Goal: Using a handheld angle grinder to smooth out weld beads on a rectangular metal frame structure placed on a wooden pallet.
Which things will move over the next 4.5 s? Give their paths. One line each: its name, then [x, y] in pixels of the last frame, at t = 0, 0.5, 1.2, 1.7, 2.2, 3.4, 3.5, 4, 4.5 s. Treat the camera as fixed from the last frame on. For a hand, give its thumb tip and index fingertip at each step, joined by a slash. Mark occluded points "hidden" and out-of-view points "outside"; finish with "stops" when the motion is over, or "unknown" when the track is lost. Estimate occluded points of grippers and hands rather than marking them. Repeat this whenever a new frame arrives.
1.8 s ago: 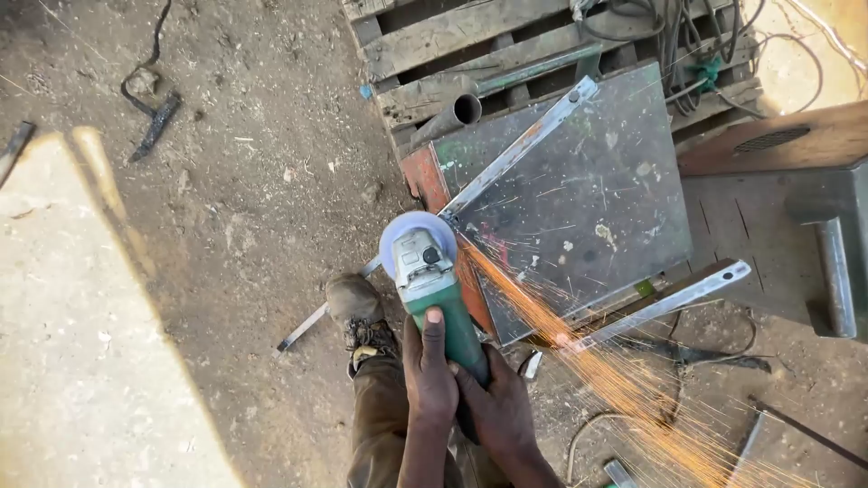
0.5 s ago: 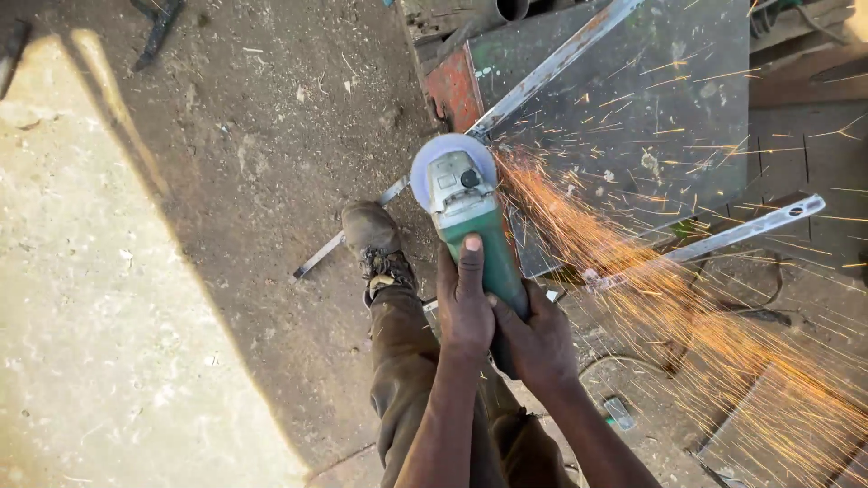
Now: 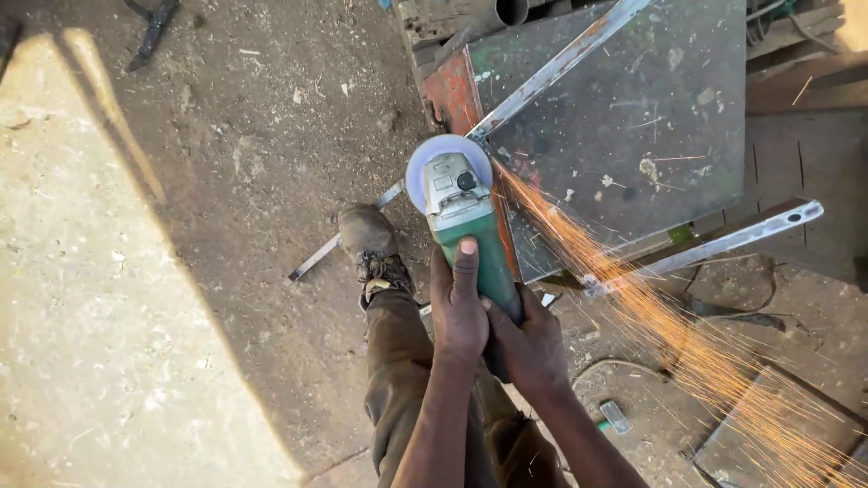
green angle grinder: [467, 232] [465, 234] [473, 242] [473, 245] [486, 256] [462, 245] [461, 246] [481, 246] [489, 240]
left hand: [466, 245]/[467, 229] [462, 244]/[465, 231] [470, 253]/[473, 235] [471, 256]/[471, 238] [481, 269]/[490, 252] [440, 255]/[494, 259] [440, 256]/[494, 262] [467, 260]/[494, 246] [478, 254]/[491, 235]
right hand: [486, 302]/[492, 301] [483, 302]/[492, 299] [490, 311]/[500, 316] [488, 313]/[500, 316] [497, 330]/[506, 336] [470, 311]/[505, 309] [470, 314]/[506, 308] [494, 322]/[516, 305] [502, 316]/[523, 309]

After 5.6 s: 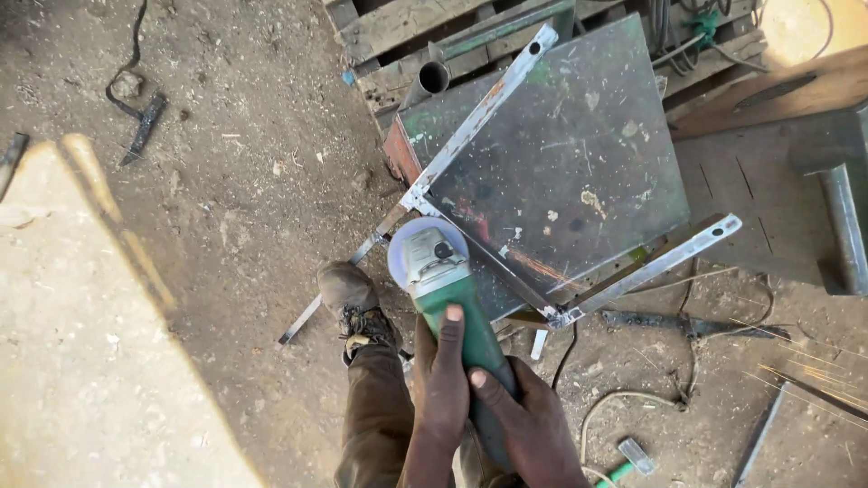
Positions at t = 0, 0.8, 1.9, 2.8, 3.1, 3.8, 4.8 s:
green angle grinder: [446, 301] [483, 391] outside [573, 300] [587, 279] [585, 289] [589, 277]
welded square-tube metal frame: [488, 263] [484, 261] [481, 306] [475, 295] stops
left hand: [453, 310]/[449, 299] [518, 399]/[493, 378] outside/[550, 464] [638, 308]/[596, 317] [651, 273]/[604, 292] [652, 288]/[591, 314] [642, 269]/[579, 289]
right hand: [476, 373]/[482, 390] [637, 242]/[626, 245] [673, 386]/[683, 383] [635, 384]/[577, 377] [650, 352]/[588, 357] [664, 362]/[618, 407] [655, 351]/[602, 381]

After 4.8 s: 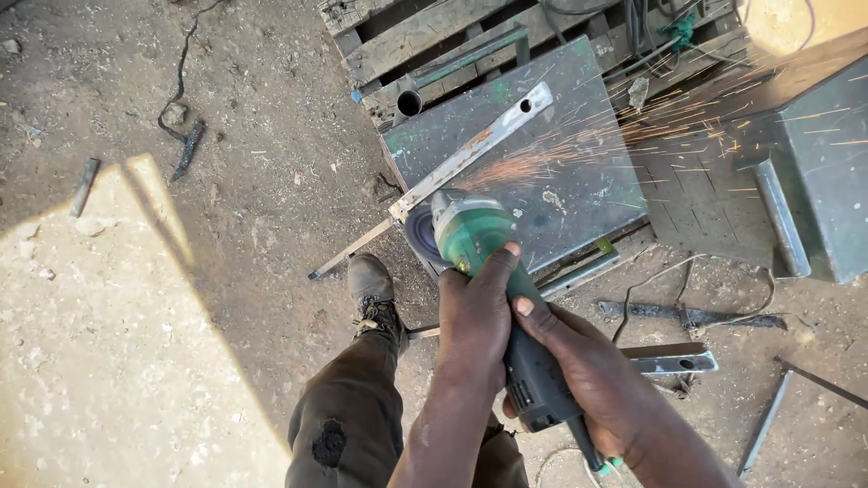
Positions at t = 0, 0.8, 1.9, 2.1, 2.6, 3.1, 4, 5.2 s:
green angle grinder: [486, 253] [497, 261] [496, 408] [508, 417] [525, 423] [511, 467] outside outside
welded square-tube metal frame: [437, 275] [437, 275] [437, 275] [437, 275] [437, 275] [437, 275] [465, 374] hidden
left hand: [509, 245]/[490, 264] [532, 268]/[532, 274] [522, 429]/[500, 412] [535, 428]/[515, 423] [561, 438]/[526, 432] outside/[510, 487] outside outside
right hand: [522, 302]/[500, 327] [542, 303]/[515, 355] [522, 471]/[534, 436] outside/[484, 468] outside [758, 438]/[711, 418] [562, 344]/[546, 356] unknown

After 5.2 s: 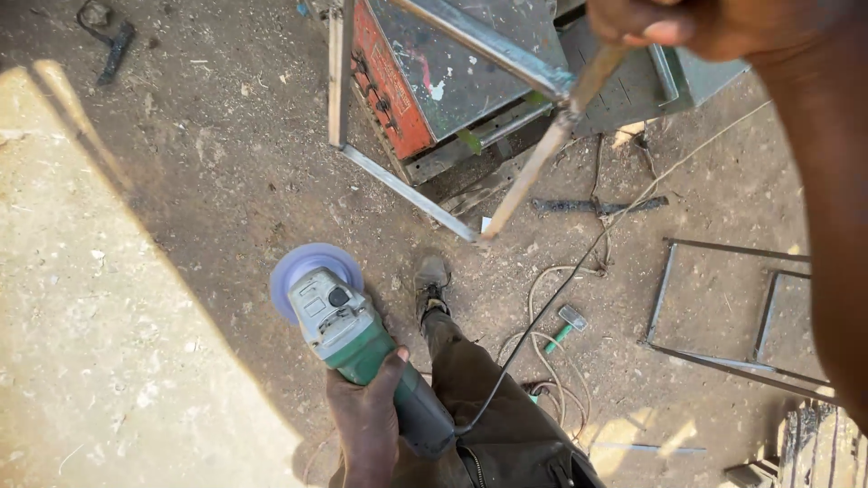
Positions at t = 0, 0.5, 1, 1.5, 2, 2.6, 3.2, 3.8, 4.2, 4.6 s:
green angle grinder: [361, 352] [411, 305] [501, 266] [517, 203] [500, 166] [498, 135] [490, 92] [491, 82] [473, 65] [485, 51]
welded square-tube metal frame: hidden [630, 61] [715, 63] [601, 62] [540, 70] [521, 77] [512, 73] [516, 70] [510, 71] [513, 84]
left hand: [402, 351]/[375, 339] [516, 323]/[481, 310] [564, 291]/[528, 268] [546, 219]/[511, 205] [524, 183]/[489, 168] [522, 155]/[482, 145] [515, 123]/[479, 115] [512, 121]/[479, 112] [497, 99]/[460, 92] [513, 61]/[471, 77]

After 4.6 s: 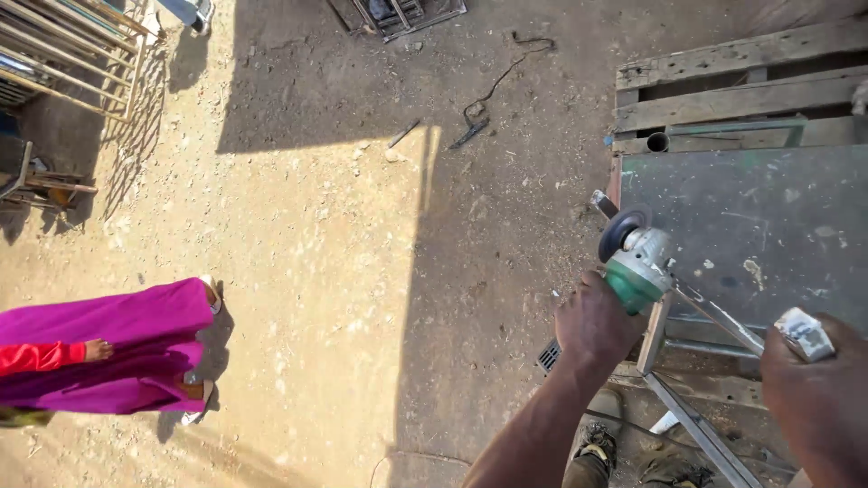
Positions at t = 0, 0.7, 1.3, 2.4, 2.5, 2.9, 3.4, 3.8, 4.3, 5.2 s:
green angle grinder: [629, 282] [619, 282] [622, 284] [636, 290] [629, 296] [636, 314] [631, 313] [637, 312] [642, 305] [643, 299]
welded square-tube metal frame: [712, 314] [745, 314] [787, 341] [777, 330] [786, 353] [796, 365] [813, 365] [807, 358] [811, 368] [798, 362]
left hand: [651, 305]/[605, 293] [628, 327]/[592, 295] [630, 325]/[595, 294] [634, 328]/[603, 295] [634, 331]/[602, 299] [590, 362]/[605, 316] [624, 341]/[602, 319] [643, 340]/[607, 319] [636, 338]/[615, 307] [641, 332]/[614, 305]
right hand: [819, 328]/[830, 370] [765, 330]/[745, 353] [757, 347]/[738, 377] [757, 340]/[740, 370] [757, 343]/[738, 374] [725, 346]/[731, 363] [743, 336]/[738, 374] [731, 340]/[725, 374] [714, 341]/[707, 379] [674, 330]/[684, 368]

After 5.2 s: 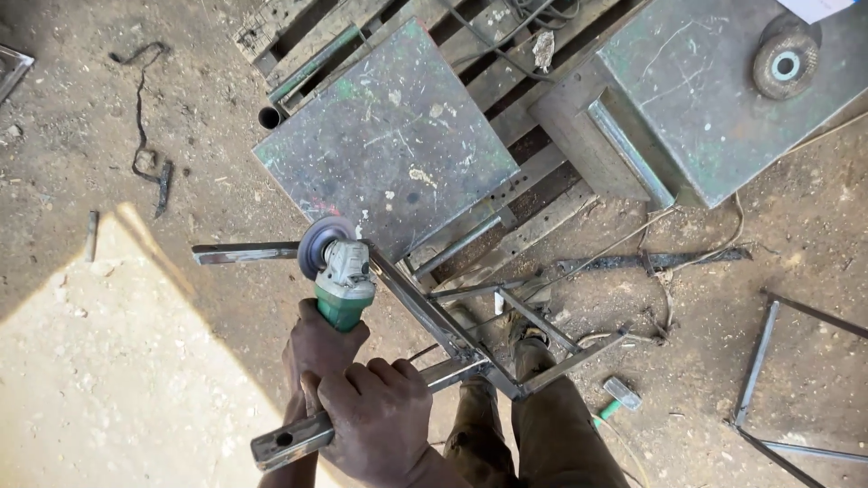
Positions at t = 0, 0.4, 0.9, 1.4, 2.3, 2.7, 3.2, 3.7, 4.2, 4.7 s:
green angle grinder: [342, 298] [338, 310] [335, 311] [332, 312] [337, 294] [314, 356] [332, 311] [318, 364] [183, 410] [208, 374]
welded square-tube metal frame: [423, 306] [419, 306] [412, 306] [406, 307] [402, 304] [356, 320] [337, 346] [336, 331] [349, 320] [325, 330]
left hand: [358, 332]/[325, 323] [357, 339]/[329, 331] [355, 333]/[325, 322] [353, 332]/[324, 322] [351, 331]/[322, 318] [307, 365]/[315, 384] [352, 337]/[316, 325] [337, 396]/[311, 389] [215, 411]/[205, 399] [237, 373]/[235, 364]
right hand: [304, 378]/[339, 403] [298, 373]/[334, 397] [290, 375]/[329, 401] [281, 375]/[316, 399] [281, 368]/[316, 396] [263, 384]/[296, 407] [274, 374]/[303, 403] [276, 374]/[306, 394] [356, 370]/[346, 346] [351, 371]/[346, 349]

